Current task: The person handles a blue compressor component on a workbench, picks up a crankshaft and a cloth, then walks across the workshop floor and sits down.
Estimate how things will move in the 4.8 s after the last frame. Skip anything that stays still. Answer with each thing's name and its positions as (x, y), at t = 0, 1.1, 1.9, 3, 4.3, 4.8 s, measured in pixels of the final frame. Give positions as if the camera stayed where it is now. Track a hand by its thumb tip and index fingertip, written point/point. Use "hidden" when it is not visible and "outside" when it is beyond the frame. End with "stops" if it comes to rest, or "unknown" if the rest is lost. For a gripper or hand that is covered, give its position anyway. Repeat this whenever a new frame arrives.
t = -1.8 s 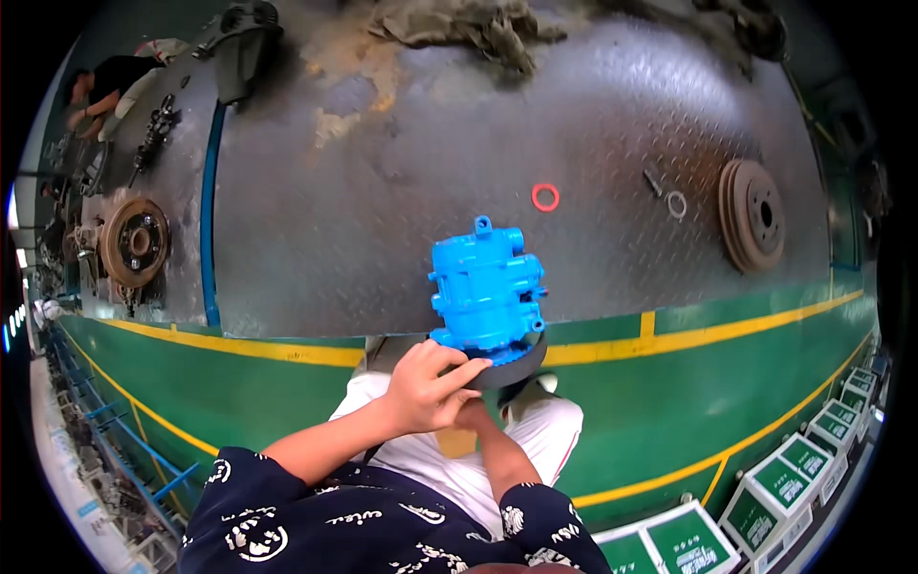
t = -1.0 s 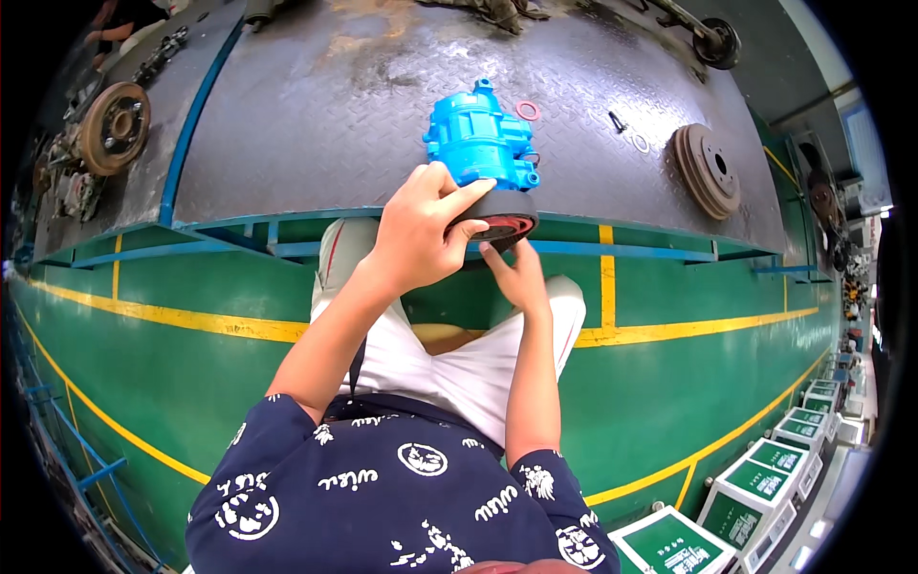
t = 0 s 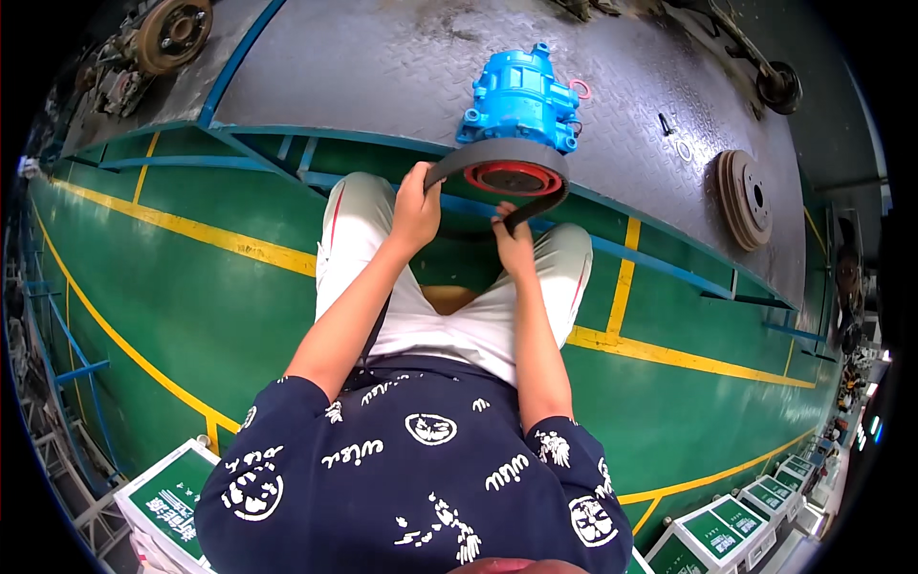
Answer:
black rubber drive belt: (502, 152) (476, 156) (476, 156) (476, 156) (476, 156) (502, 148)
left hand: (437, 177)/(438, 174) (346, 441)/(339, 438) (335, 418)/(329, 415) (327, 276)/(334, 287) (330, 239)/(335, 238) (455, 183)/(447, 183)
right hand: (498, 217)/(504, 203) (525, 474)/(528, 467) (516, 462)/(515, 452) (570, 330)/(566, 323) (592, 286)/(599, 275) (535, 186)/(527, 176)

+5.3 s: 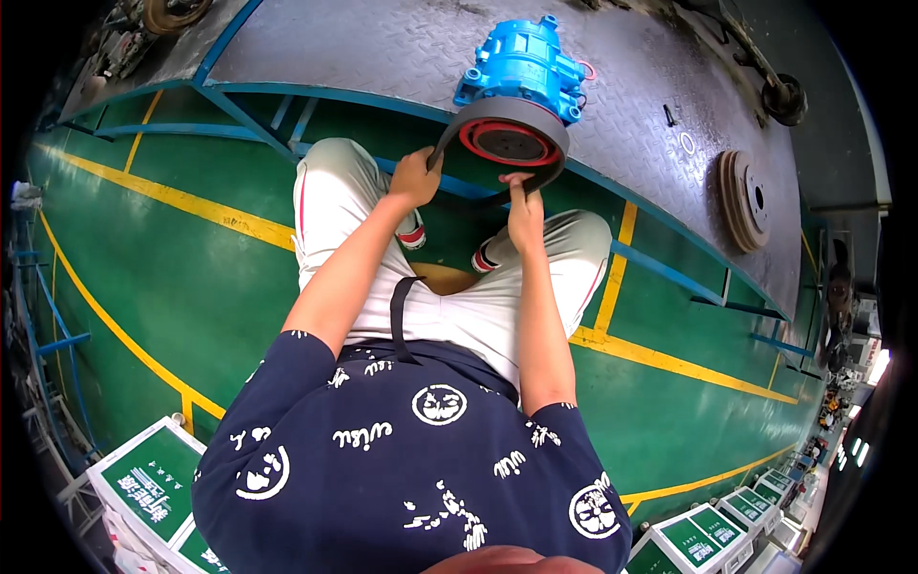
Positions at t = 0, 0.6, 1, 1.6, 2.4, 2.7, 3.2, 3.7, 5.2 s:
black rubber drive belt: (505, 110) (509, 97) (492, 97) (506, 91) (505, 102) stops
left hand: (442, 155)/(437, 164) (435, 146)/(433, 164) (421, 138)/(425, 164) (442, 149)/(438, 174) (450, 143)/(446, 163) (457, 141)/(453, 157) (465, 135)/(464, 147) (467, 158)/(447, 101) (475, 124)/(470, 101)
right hand: (517, 179)/(510, 179) (523, 181)/(514, 187) (536, 173)/(524, 170) (530, 169)/(517, 176) (511, 171)/(502, 178) (507, 167)/(497, 173) (497, 187)/(495, 183) (537, 192)/(585, 165) (547, 135)/(560, 109)

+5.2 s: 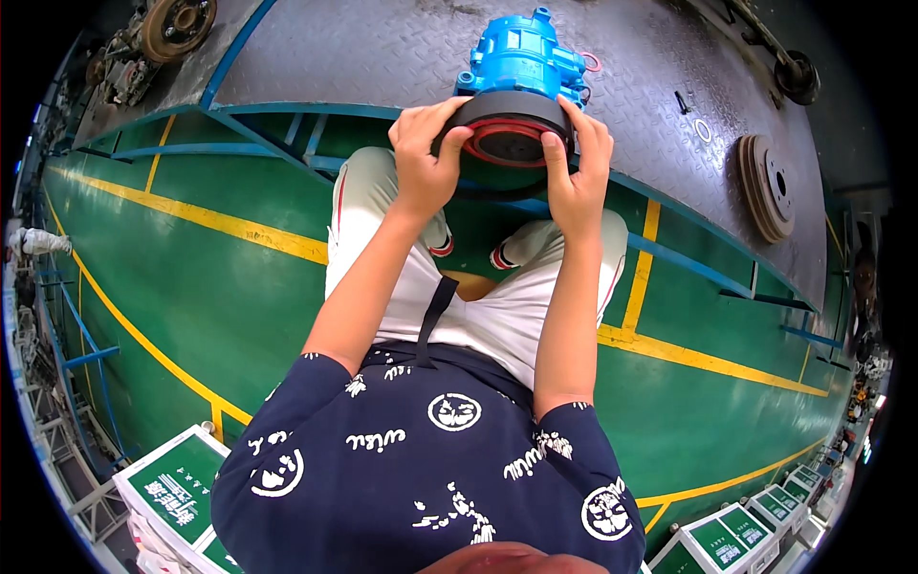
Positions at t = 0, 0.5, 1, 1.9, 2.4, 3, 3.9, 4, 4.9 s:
left hand: (474, 130)/(467, 107) (484, 125)/(477, 92) (456, 149)/(451, 120) (464, 156)/(462, 114) (469, 139)/(460, 110) (485, 121)/(490, 92) (482, 123)/(478, 95) (473, 126)/(467, 99) (484, 127)/(480, 87)
right hand: (547, 135)/(559, 107) (540, 133)/(553, 109) (520, 127)/(533, 99) (544, 125)/(551, 107) (556, 147)/(567, 127) (526, 133)/(537, 95) (517, 124)/(531, 89) (546, 133)/(562, 104) (563, 149)/(566, 131)

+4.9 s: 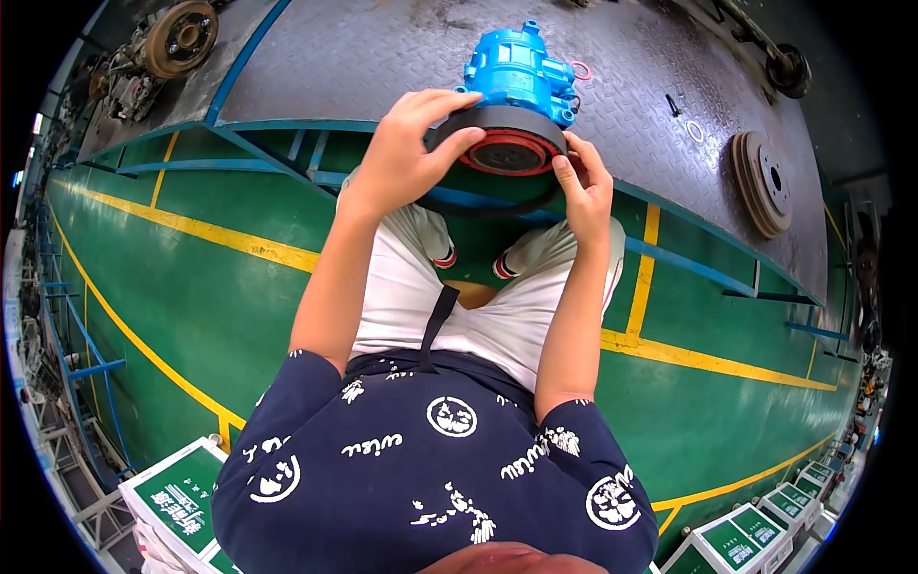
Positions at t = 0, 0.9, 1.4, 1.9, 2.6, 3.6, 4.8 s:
black rubber drive belt: (505, 119) (503, 120) (518, 123) (492, 117) (531, 127) (514, 114) (546, 134)
left hand: (478, 139)/(473, 100) (467, 148)/(447, 116) (487, 119)/(496, 108) (451, 129)/(453, 112) (392, 137)/(405, 123) (463, 150)/(462, 111) (416, 145)/(413, 103)
right hand: (556, 157)/(559, 139) (562, 155)/(561, 135) (556, 150)/(559, 130) (525, 131)/(529, 111) (424, 148)/(433, 142) (586, 177)/(585, 165) (434, 143)/(443, 142)

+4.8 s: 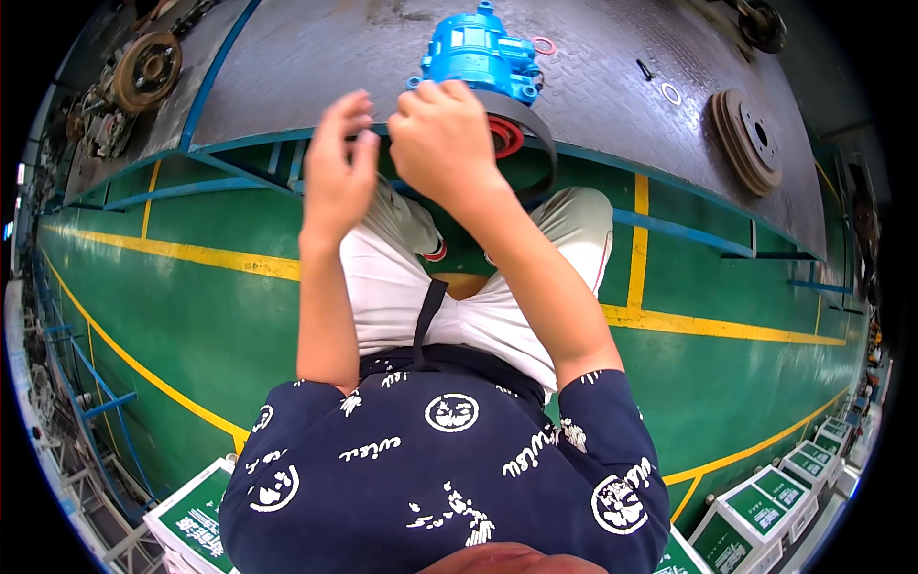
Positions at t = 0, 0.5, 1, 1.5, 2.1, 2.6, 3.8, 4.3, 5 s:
black rubber drive belt: (514, 112) (522, 119) (530, 126) (547, 144) (528, 126) (548, 162) (533, 112) (505, 115) (536, 117)
left hand: (381, 140)/(373, 99) (488, 123)/(506, 96) (404, 190)/(406, 158) (525, 112)/(528, 91) (411, 184)/(411, 165) (528, 123)/(523, 98) (493, 108)/(493, 94) (395, 173)/(395, 159) (519, 113)/(523, 95)
right hand: (400, 137)/(410, 134) (397, 257)/(385, 237) (415, 134)/(422, 104) (429, 219)/(418, 202) (411, 120)/(421, 112) (411, 231)/(400, 219) (472, 218)/(463, 203) (404, 154)/(413, 141) (495, 192)/(495, 174)

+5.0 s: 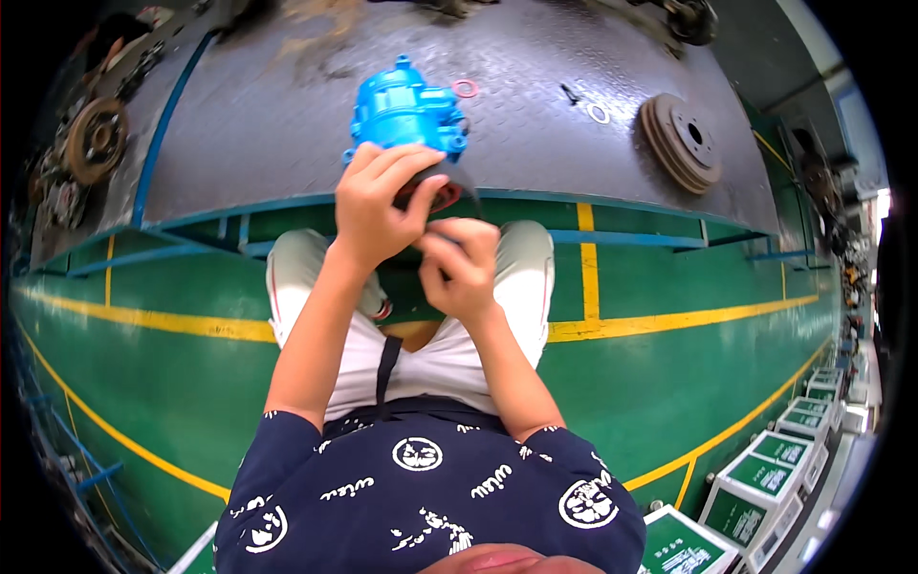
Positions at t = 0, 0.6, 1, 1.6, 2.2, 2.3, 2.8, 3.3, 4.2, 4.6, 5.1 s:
black rubber drive belt: (453, 175) (409, 185) (368, 114) (408, 174) (399, 231) (396, 233) (421, 207) (421, 219) (366, 222) hidden hidden
left hand: (437, 175)/(437, 157) (384, 173)/(374, 153) (288, 129)/(279, 117) (360, 189)/(350, 169) (355, 208)/(362, 182) (358, 205)/(372, 182) (386, 199)/(377, 172) (387, 219)/(382, 190) (247, 255)/(253, 237) (296, 434)/(290, 429) (291, 435)/(296, 430)
right hand: (425, 253)/(422, 237) (451, 217)/(459, 200) (469, 176)/(480, 179) (479, 192)/(467, 206) (462, 214)/(451, 220) (459, 217)/(454, 216) (557, 256)/(555, 238) (616, 295)/(612, 297) (421, 265)/(422, 272) (357, 266)/(363, 278) (226, 320)/(253, 317)

